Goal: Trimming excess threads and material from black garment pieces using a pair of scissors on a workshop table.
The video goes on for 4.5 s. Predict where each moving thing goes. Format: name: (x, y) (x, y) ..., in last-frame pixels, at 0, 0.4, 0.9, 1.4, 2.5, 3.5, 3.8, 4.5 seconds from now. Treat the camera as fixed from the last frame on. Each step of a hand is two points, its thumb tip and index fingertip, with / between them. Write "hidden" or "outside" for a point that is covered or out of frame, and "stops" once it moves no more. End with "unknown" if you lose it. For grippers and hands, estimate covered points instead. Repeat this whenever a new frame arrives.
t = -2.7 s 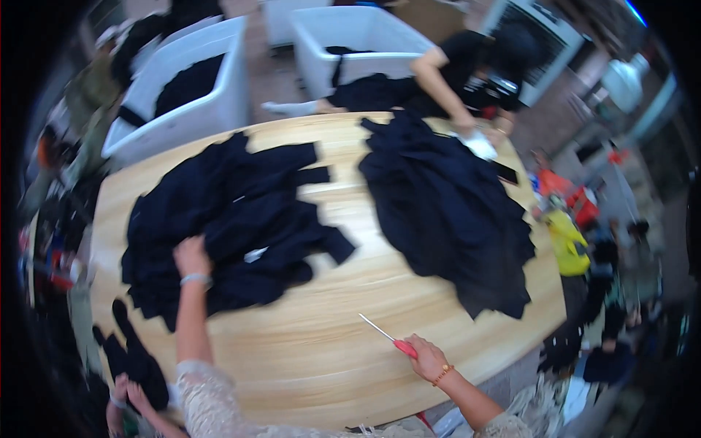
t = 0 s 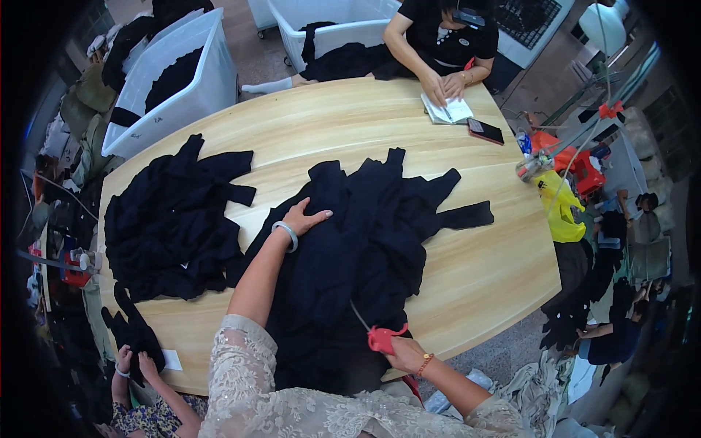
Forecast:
red-handled tool with long metal tip: (375, 335) (366, 362) (456, 358) (399, 298) (426, 262) (401, 362) (399, 359) (382, 370)
stack of black garments: (350, 257) (349, 279) (331, 313) (323, 323) (331, 323) stops
black garment: hidden hidden hidden (322, 321) (331, 321) (342, 316) (342, 310) (344, 305)
left hand: (330, 214)/(306, 200) (354, 249)/(336, 224) (359, 276)/(347, 248) (288, 371)/(279, 361) (263, 343)/(260, 339) (306, 371)/(282, 356) (306, 368)/(308, 357) (311, 360)/(311, 366)
right hand: (382, 352)/(379, 343) (378, 371)/(374, 366) (444, 368)/(443, 363) (400, 324)/(398, 308) (413, 306)/(407, 293) (423, 363)/(412, 357) (421, 363)/(411, 352) (406, 376)/(401, 366)

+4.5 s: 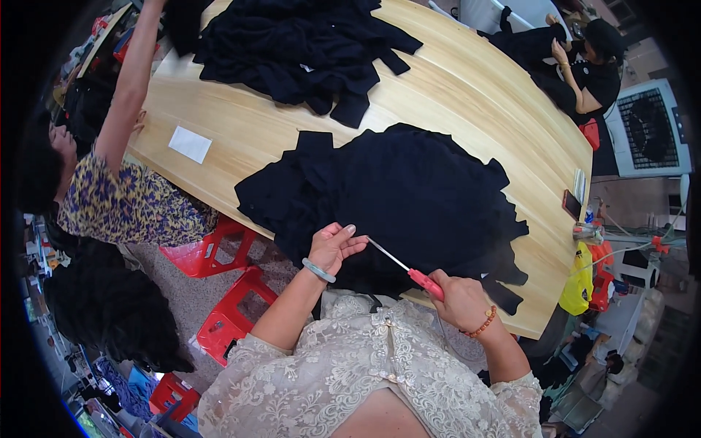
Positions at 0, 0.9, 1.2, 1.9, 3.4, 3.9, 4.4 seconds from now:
red-handled tool with long metal tip: (415, 275) (400, 253) (396, 244) (430, 239) (430, 211) (467, 194) (438, 261)
left hand: (352, 226)/(347, 231) (331, 207)/(333, 208) (334, 204)/(337, 206) (317, 151)/(325, 150) (390, 233)/(389, 223) (368, 235)/(366, 226) (365, 211)/(366, 207)
right hand: (432, 294)/(434, 282) (414, 275)/(421, 265) (410, 265)/(417, 255) (439, 261)/(437, 237) (429, 233)/(431, 229) (465, 214)/(468, 208) (450, 281)/(455, 268)

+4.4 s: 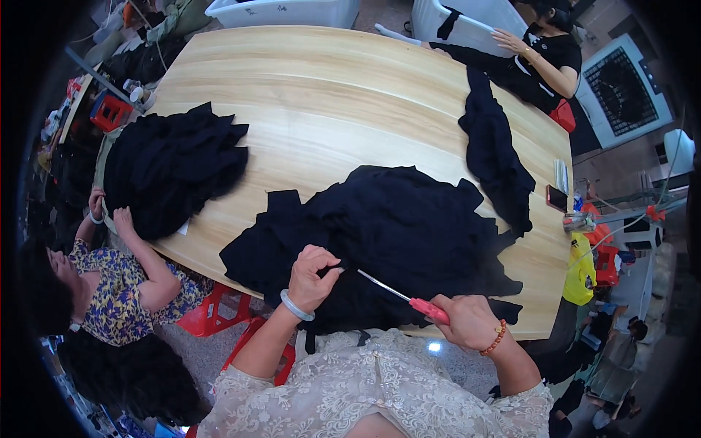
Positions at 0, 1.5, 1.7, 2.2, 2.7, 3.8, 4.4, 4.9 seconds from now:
red-handled tool with long metal tip: (416, 303) (437, 150) (449, 191) (423, 253) (413, 250) (435, 202) (495, 180) (498, 241)
black garment: (400, 241) (371, 117) (366, 128) stops
black garment: hidden (363, 240) (363, 240) (368, 243) (337, 242) (368, 246) (374, 232) (375, 242)
left hand: (337, 268)/(337, 265) (236, 86)/(235, 79) (284, 182)/(278, 166) (296, 260)/(298, 253) (215, 228)/(200, 178) (294, 265)/(284, 239) (285, 238)/(287, 229) (273, 282)/(277, 277)
right hand: (431, 320)/(435, 306) (457, 163)/(447, 141) (454, 209)/(461, 207) (420, 280)/(430, 270) (399, 289)/(428, 252) (429, 245)/(442, 218) (479, 224)/(485, 193) (495, 286)/(500, 259)

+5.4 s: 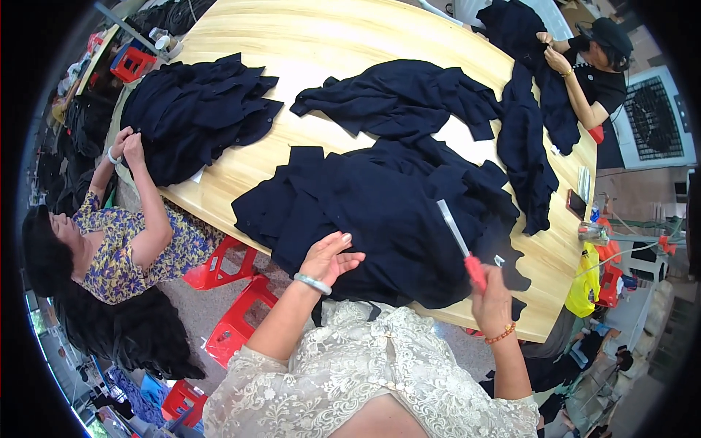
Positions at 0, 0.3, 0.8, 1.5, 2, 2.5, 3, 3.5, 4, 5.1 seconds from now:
red-handled tool with long metal tip: (470, 261) (417, 295) (405, 282) (398, 262) (414, 285) (400, 295) (402, 295) (388, 299) (381, 302) (463, 239)
black garment: (400, 224) (399, 220) (399, 220) (399, 221) (396, 224) (395, 224) (391, 222) (391, 223) (400, 225) (396, 108)
left hand: (345, 237)/(346, 236) (353, 233)/(348, 239) (326, 209)/(329, 213) (336, 225)/(337, 231) (351, 265)/(344, 262) (346, 265)/(344, 260) (317, 276)/(316, 266) (318, 275)/(317, 270) (308, 268)/(309, 265) (330, 264)/(323, 253)
right hand: (476, 283)/(482, 272) (435, 308)/(435, 297) (416, 297)/(422, 285) (407, 280)/(416, 269) (426, 299)/(431, 287) (417, 310)/(424, 298) (416, 308)/(421, 297) (406, 311)/(409, 300) (398, 320)/(406, 310) (454, 257)/(467, 258)

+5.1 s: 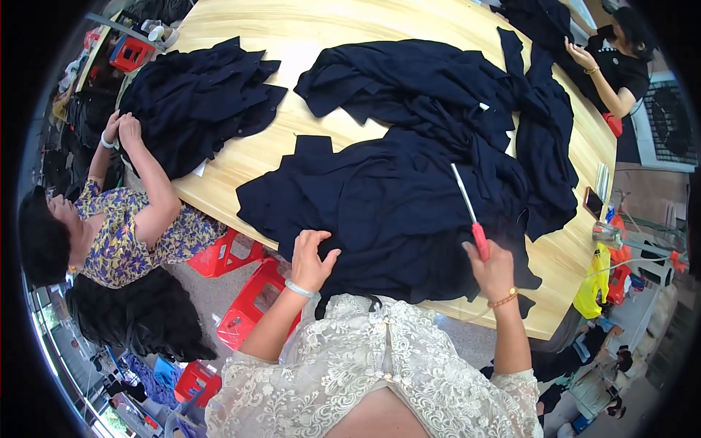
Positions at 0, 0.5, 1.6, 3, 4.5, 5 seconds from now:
red-handled tool with long metal tip: (476, 228) (503, 196) (483, 253) (427, 288) (456, 212) (456, 234)
black garment: (405, 214) (392, 203) (415, 218) (417, 219) (417, 217) (420, 214)
left hand: (338, 249)/(330, 237) (408, 288)/(405, 287) (355, 233)/(364, 231) (359, 231)/(354, 243) (353, 196)/(357, 181) (345, 239)/(343, 234)
right hand: (466, 246)/(479, 248) (496, 235)/(497, 225) (487, 275)/(498, 261) (441, 306)/(447, 298) (454, 235)/(458, 214) (462, 254)/(459, 232)

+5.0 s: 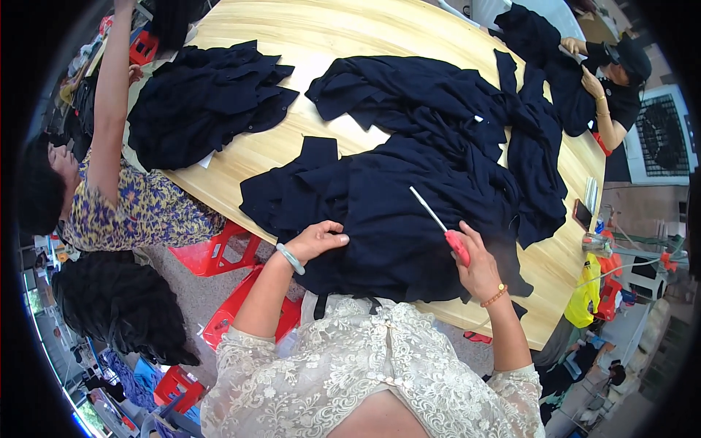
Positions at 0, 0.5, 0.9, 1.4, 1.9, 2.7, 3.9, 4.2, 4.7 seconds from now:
red-handled tool with long metal tip: (451, 237) (424, 260) (397, 282) (388, 242) (413, 230) (427, 280) (485, 173) (480, 208) (490, 227)
black garment: (416, 219) (417, 219) (415, 219) (418, 218) (415, 220) (411, 218) (413, 92) stops
black garment: hidden hidden hidden hidden hidden hidden (402, 210) (398, 215) (430, 224)
left hand: (343, 238)/(341, 234) (324, 250)/(318, 245) (332, 253)/(329, 245) (377, 258)/(378, 251) (361, 262)/(356, 256) (361, 247)/(349, 244) (361, 213)/(359, 182) (406, 281)/(435, 272) (384, 220)/(393, 213)
right hand: (457, 255)/(455, 234) (440, 274)/(432, 253) (420, 293)/(416, 278) (390, 271)/(385, 237) (414, 251)/(421, 247) (438, 297)/(451, 291) (479, 192)/(483, 189) (475, 226)/(482, 230) (485, 243)/(493, 248)

